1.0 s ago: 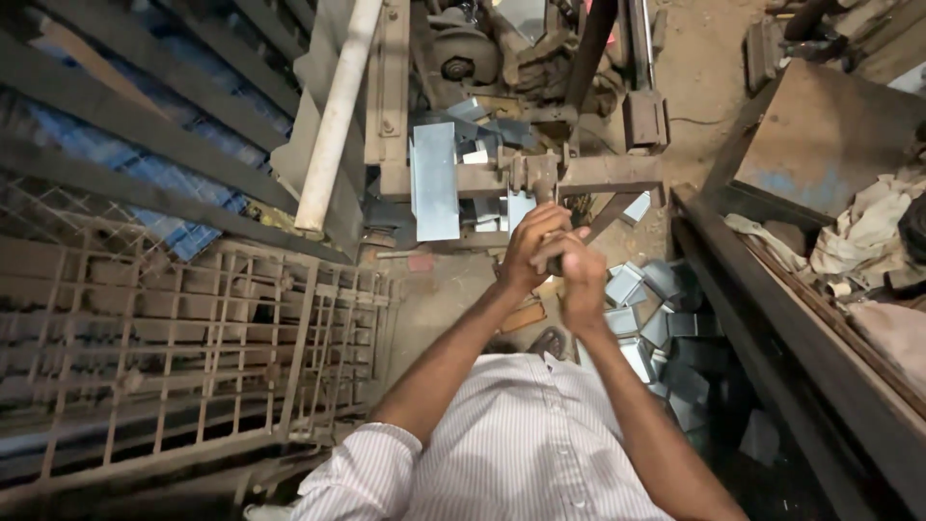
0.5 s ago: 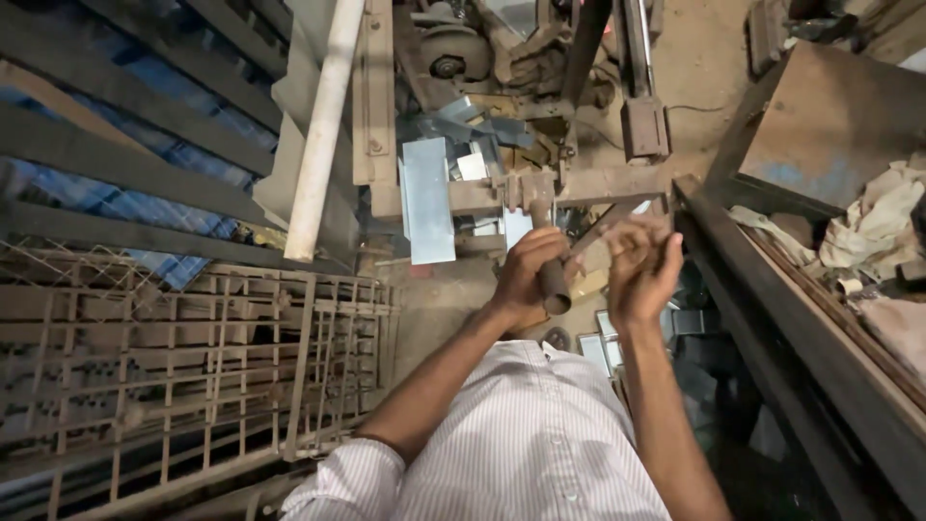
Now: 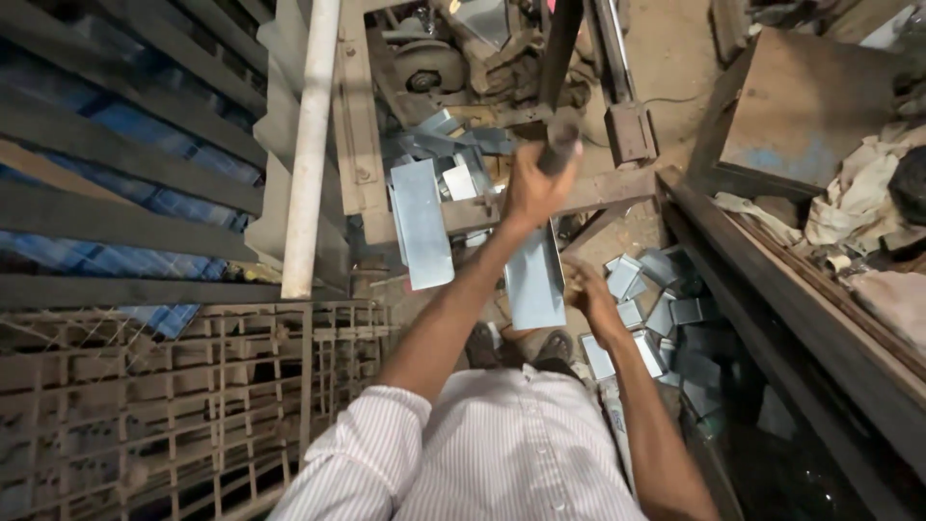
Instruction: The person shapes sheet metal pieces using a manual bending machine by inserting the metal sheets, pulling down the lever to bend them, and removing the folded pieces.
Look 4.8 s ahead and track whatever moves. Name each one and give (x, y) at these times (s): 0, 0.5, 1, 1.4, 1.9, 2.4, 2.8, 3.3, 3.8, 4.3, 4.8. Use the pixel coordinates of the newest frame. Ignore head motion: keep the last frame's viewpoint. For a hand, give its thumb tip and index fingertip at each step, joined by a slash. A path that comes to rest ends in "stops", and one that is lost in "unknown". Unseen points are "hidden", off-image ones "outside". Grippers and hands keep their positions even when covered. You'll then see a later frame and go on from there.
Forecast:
rusty pipe lever of the bending machine: (547, 171) (542, 79) (542, 86) (540, 86) (538, 95) (542, 78) (539, 77) (542, 78) (537, 72) (537, 78) (530, 103)
folded galvanized sheet metal piece: (534, 278) (544, 254) (561, 285) (560, 281) (562, 291) (554, 282) (553, 288) (551, 283) (538, 270) (538, 273) (532, 280)
left hand: (579, 151)/(562, 160) (569, 41)/(562, 73) (563, 39)/(562, 62) (561, 41)/(561, 66) (558, 46)/(558, 68) (563, 34)/(564, 50) (560, 37)/(560, 53) (565, 35)/(564, 57) (556, 30)/(554, 52) (559, 33)/(558, 57) (554, 68)/(550, 96)
right hand: (579, 273)/(569, 257) (511, 255)/(516, 242) (563, 298)/(572, 286) (578, 289)/(586, 268) (590, 287)/(590, 276) (578, 276)/(580, 265) (577, 283)/(574, 269) (574, 275)/(572, 263) (559, 257)/(561, 239) (559, 256)/(559, 240) (534, 271)/(576, 241)

